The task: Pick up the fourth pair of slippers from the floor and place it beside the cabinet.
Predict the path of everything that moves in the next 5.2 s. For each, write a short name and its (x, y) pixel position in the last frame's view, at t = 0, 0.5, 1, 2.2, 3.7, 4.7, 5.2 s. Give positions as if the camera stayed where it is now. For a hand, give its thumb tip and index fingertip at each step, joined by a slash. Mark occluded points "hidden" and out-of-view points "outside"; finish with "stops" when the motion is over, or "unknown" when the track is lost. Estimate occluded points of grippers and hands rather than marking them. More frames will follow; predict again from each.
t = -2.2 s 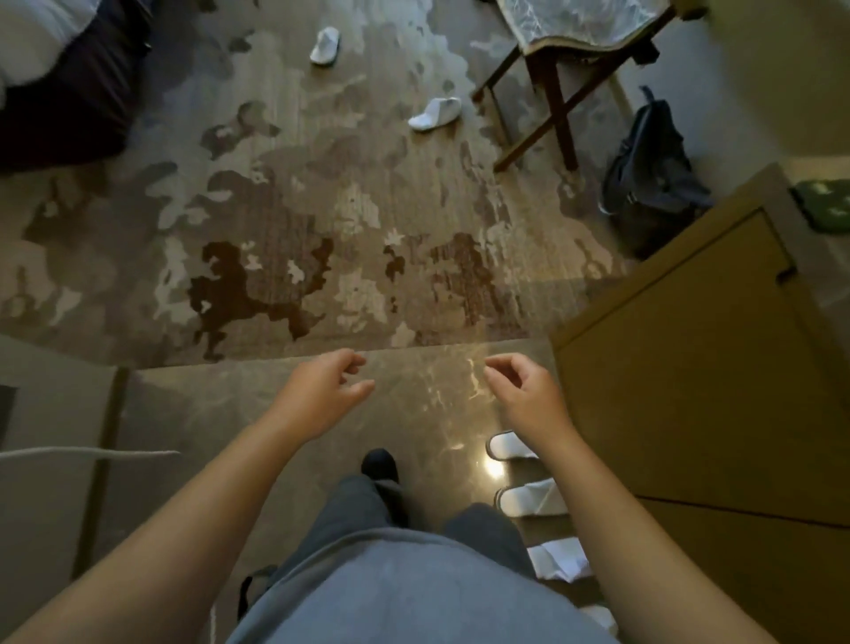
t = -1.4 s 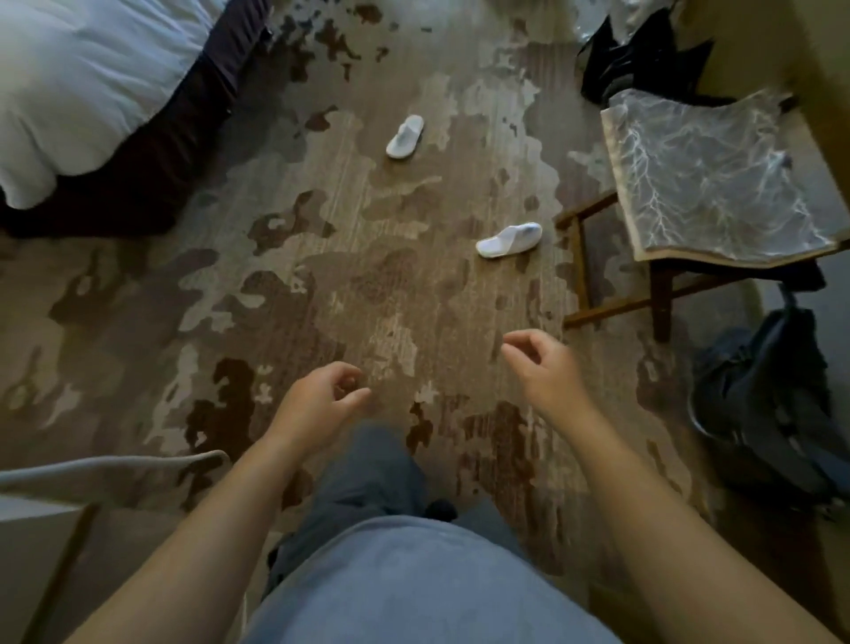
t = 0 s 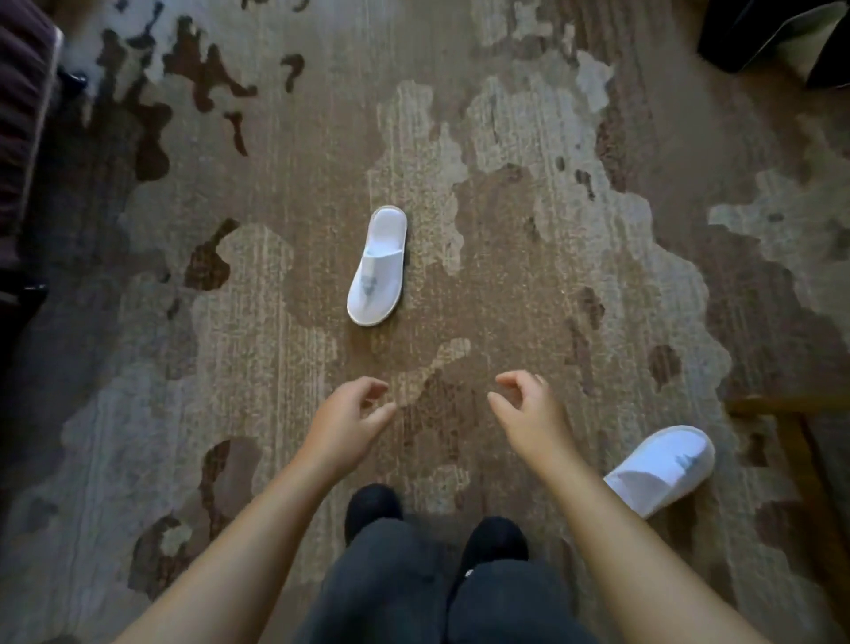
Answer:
white slipper with cream trim: (379, 266) (379, 266) (385, 264) (587, 403) hidden hidden hidden
left hand: (396, 402)/(389, 385) (377, 327)/(350, 313) (388, 311)/(364, 305) (540, 411)/(535, 398) unknown
right hand: (489, 389)/(491, 376) (439, 367)/(450, 351) (445, 364)/(458, 345) (620, 486)/(636, 501) unknown

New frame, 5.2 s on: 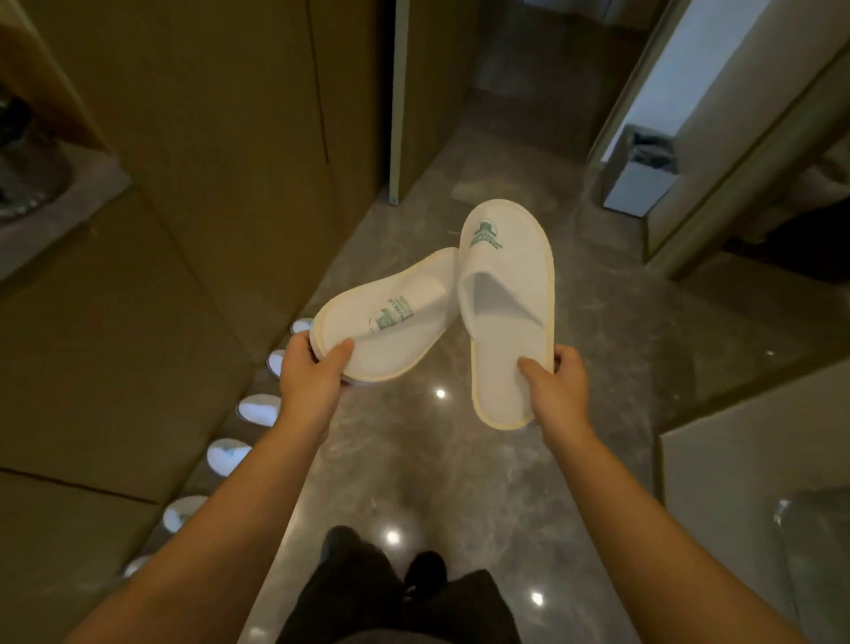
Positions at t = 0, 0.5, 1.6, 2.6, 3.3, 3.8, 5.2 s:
white slipper with cream trim: (390, 319) (382, 161) (364, 267) (364, 279) (354, 297) stops
white slipper with cream trim: (507, 313) (454, 159) (396, 256) stops
left hand: (342, 337)/(328, 328) (357, 173)/(347, 173) (353, 276)/(346, 279) (337, 278)/(334, 277) (355, 323)/(338, 318) (365, 348)/(345, 335) (382, 316)/(364, 300)
right hand: (521, 359)/(533, 352) (465, 167)/(471, 164) (404, 258)/(407, 259) (374, 273)/(372, 270) (368, 300)/(368, 297) (368, 319)/(363, 299) (398, 284)/(405, 268)

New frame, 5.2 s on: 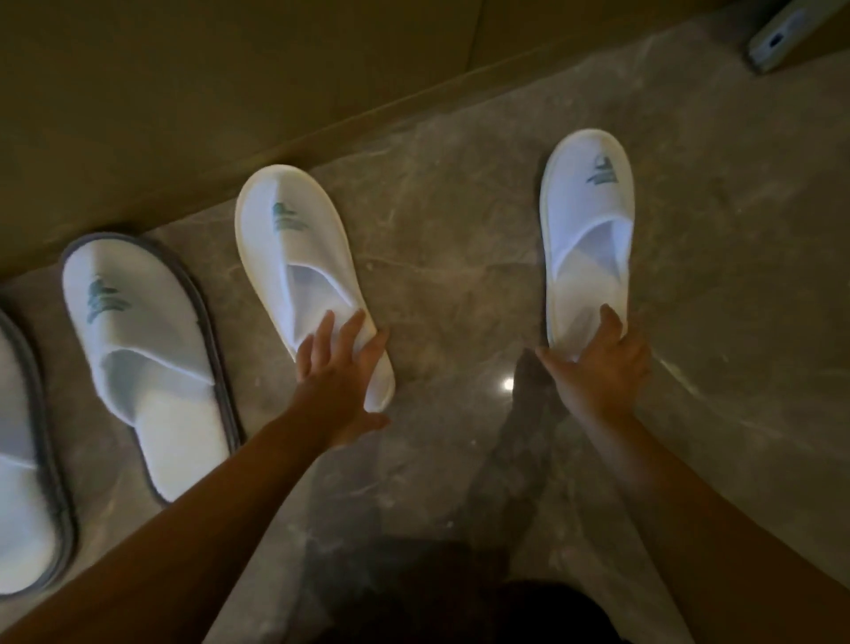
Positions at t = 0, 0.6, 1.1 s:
white slipper with cream trim: (587, 252) (470, 238) (456, 230)
left hand: (393, 413)/(384, 318) (384, 418)/(376, 320) (372, 424)/(367, 328)
right hand: (534, 345)/(604, 306) (462, 342)/(507, 278) (449, 329)/(484, 268)

